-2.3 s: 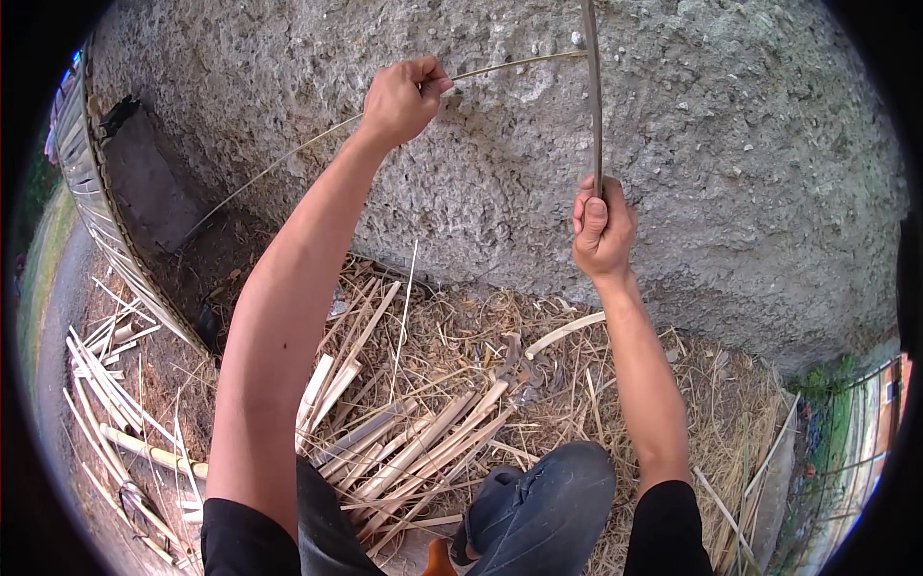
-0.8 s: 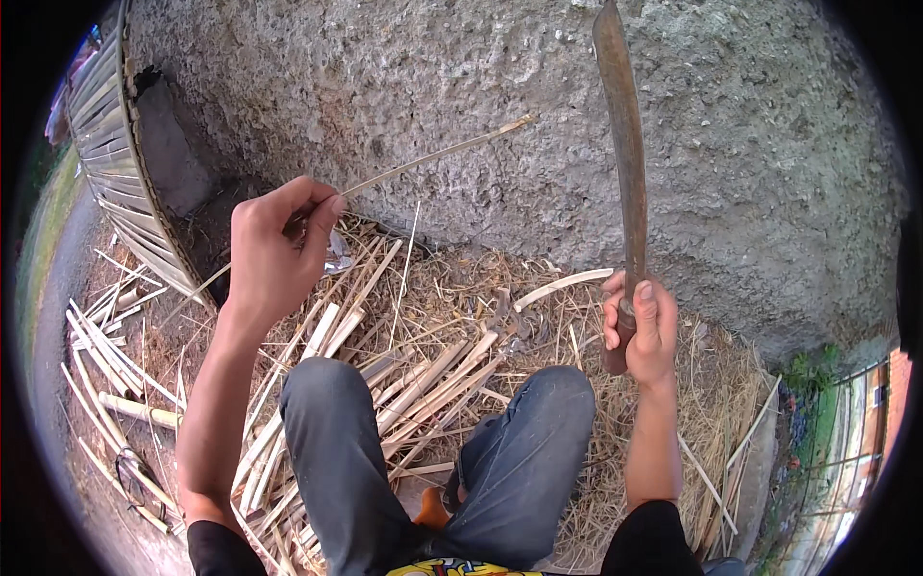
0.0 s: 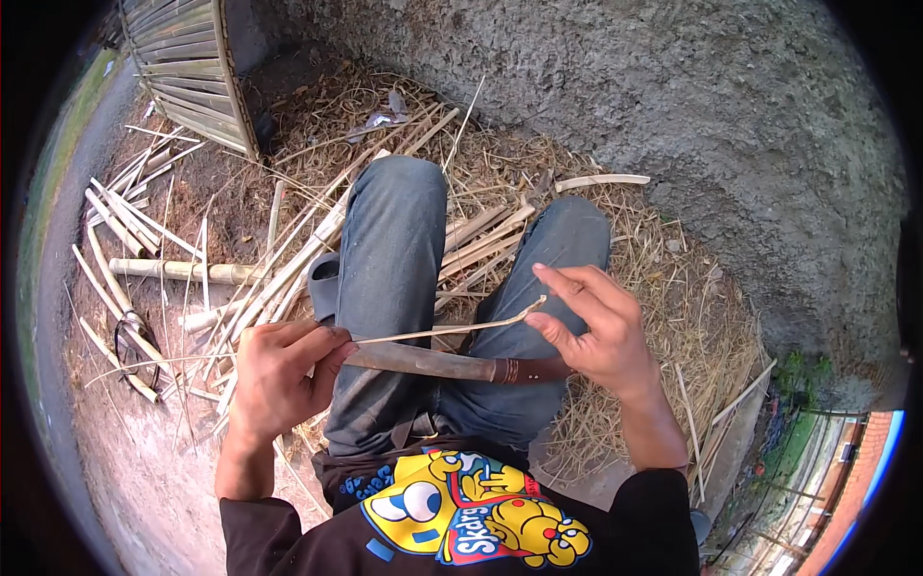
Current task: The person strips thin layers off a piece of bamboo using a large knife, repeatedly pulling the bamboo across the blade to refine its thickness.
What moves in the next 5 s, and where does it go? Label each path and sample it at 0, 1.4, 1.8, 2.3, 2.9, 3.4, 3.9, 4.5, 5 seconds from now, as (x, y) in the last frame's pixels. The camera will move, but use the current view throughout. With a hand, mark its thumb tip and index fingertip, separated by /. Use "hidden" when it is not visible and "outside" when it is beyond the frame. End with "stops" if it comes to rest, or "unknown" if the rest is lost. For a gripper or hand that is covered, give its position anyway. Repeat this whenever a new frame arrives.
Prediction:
large machete knife: (440, 364) (440, 364) (440, 364) (440, 364) (440, 364) (440, 364) (440, 364) (440, 364) (469, 237)
thin bamboo strip: (325, 346) (337, 338) (347, 342) (344, 351) (345, 352) (372, 382) (414, 395) (406, 377) (276, 295)
left hand: (341, 345)/(337, 341) (359, 334)/(352, 332) (370, 338)/(364, 338) (370, 345)/(365, 342) (367, 346)/(361, 347) (393, 368)/(388, 406) (418, 391)/(422, 429) (402, 353)/(406, 397) (277, 278)/(295, 307)
right hand: (530, 324)/(544, 267) (526, 325)/(552, 332) (522, 291)/(529, 287) (529, 309)/(525, 308) (506, 312)/(512, 312) (554, 305)/(539, 321) (506, 311)/(512, 302) (513, 265)/(533, 218) (517, 337)/(527, 285)

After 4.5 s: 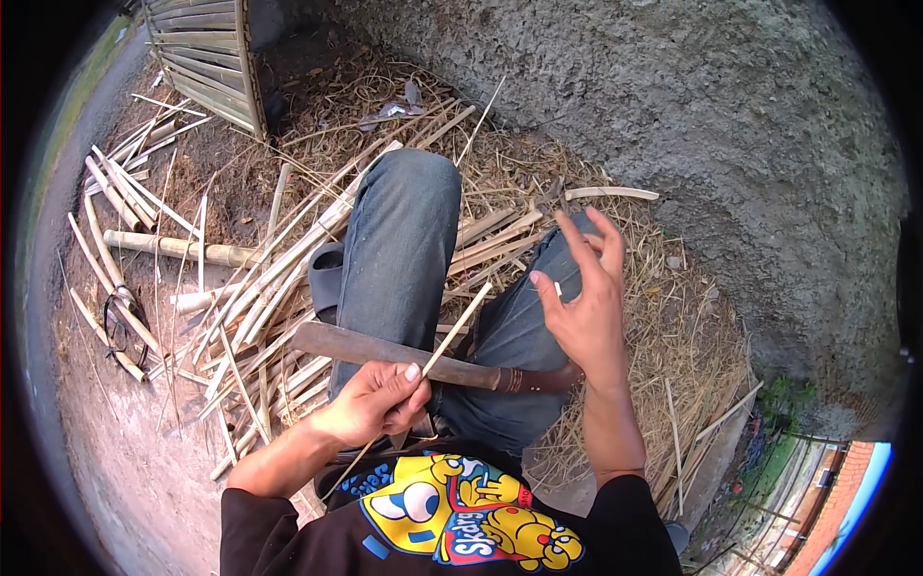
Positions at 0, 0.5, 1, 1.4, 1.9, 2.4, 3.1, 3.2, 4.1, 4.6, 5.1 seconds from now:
large machete knife: (430, 366) (491, 248) (336, 258) (335, 218) (309, 269) (318, 257) (326, 235) (329, 229) (312, 274) (303, 291) (318, 253)
thin bamboo strip: (415, 383) (284, 291) (363, 359) (370, 354) (365, 355) (370, 354) (368, 349) (363, 352) (360, 365) (366, 364) (365, 358)
left hand: (413, 359)/(413, 404) (286, 273)/(304, 304) (383, 292)/(393, 318) (388, 295)/(399, 322) (379, 296)/(390, 320) (387, 300)/(397, 327) (389, 310)/(409, 319) (377, 315)/(397, 326) (371, 331)/(369, 349) (373, 330)/(373, 356) (370, 323)/(387, 349)
right hand: (531, 276)/(556, 231) (526, 348)/(540, 296) (434, 315)/(419, 276) (430, 287)/(413, 248) (415, 313)/(389, 277) (434, 292)/(414, 254) (431, 298)/(416, 260) (430, 293)/(415, 254) (417, 325)/(392, 286) (422, 313)/(399, 277) (418, 314)/(398, 275)

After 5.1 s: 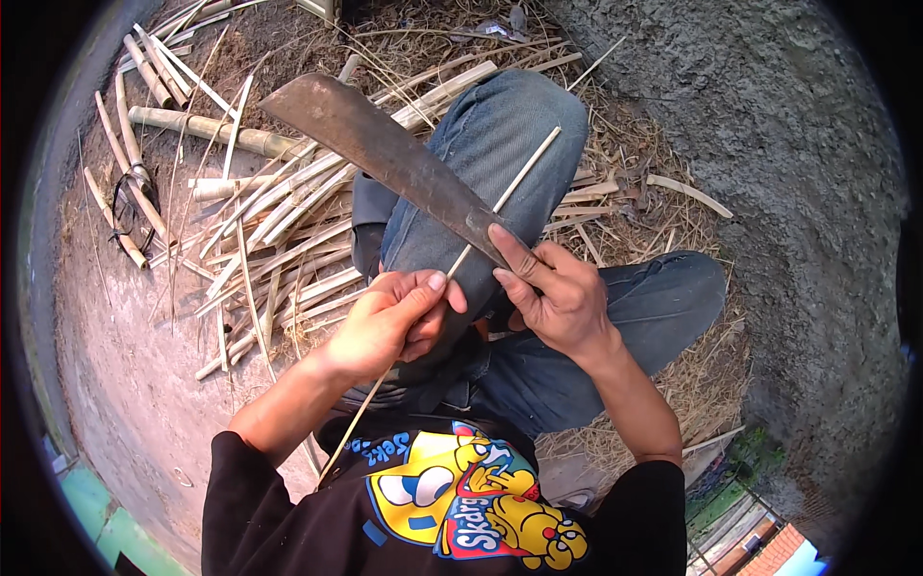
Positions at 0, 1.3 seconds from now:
large machete knife: (425, 180) (585, 103)
thin bamboo strip: (425, 314) (441, 335)
left hand: (444, 273)/(455, 308) (441, 333)/(447, 363)
right hand: (499, 274)/(494, 225) (594, 223)/(604, 175)

